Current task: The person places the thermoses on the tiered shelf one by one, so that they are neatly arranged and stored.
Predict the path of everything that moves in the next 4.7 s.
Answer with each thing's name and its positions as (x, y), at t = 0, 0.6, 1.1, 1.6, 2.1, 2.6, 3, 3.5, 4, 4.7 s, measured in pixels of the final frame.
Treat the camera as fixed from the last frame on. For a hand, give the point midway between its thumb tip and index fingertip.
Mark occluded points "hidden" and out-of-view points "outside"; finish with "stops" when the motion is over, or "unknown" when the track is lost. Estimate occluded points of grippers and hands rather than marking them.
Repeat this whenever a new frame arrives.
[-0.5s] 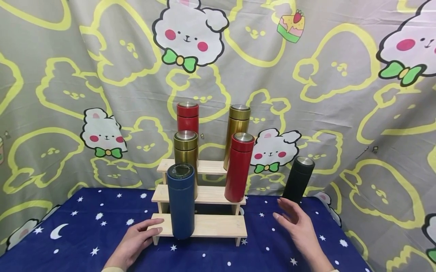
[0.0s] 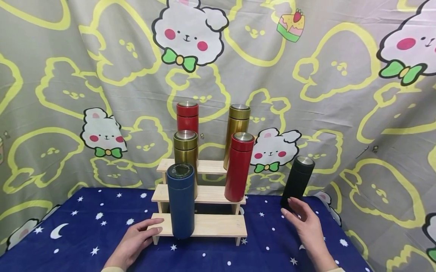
black thermos with silver lid: (298, 184) (298, 184) (298, 184) (298, 184) (298, 184) (298, 184) (297, 184) (297, 185) (293, 188) (289, 192)
right hand: (289, 204) (301, 202) (305, 198) (306, 192) (304, 189) (303, 187) (300, 187) (300, 189) (297, 190) (293, 194)

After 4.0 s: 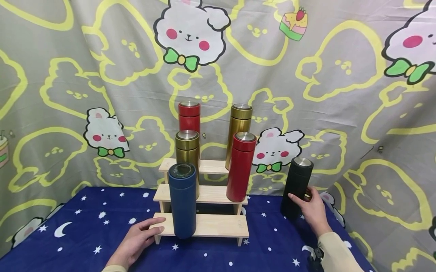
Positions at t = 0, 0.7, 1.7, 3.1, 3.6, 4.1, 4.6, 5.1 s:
black thermos with silver lid: (296, 189) (292, 192) (283, 197) (274, 198) (272, 199) (267, 199) (260, 199) (254, 197)
right hand: (300, 190) (295, 194) (285, 197) (275, 200) (272, 200) (267, 202) (259, 203) (254, 201)

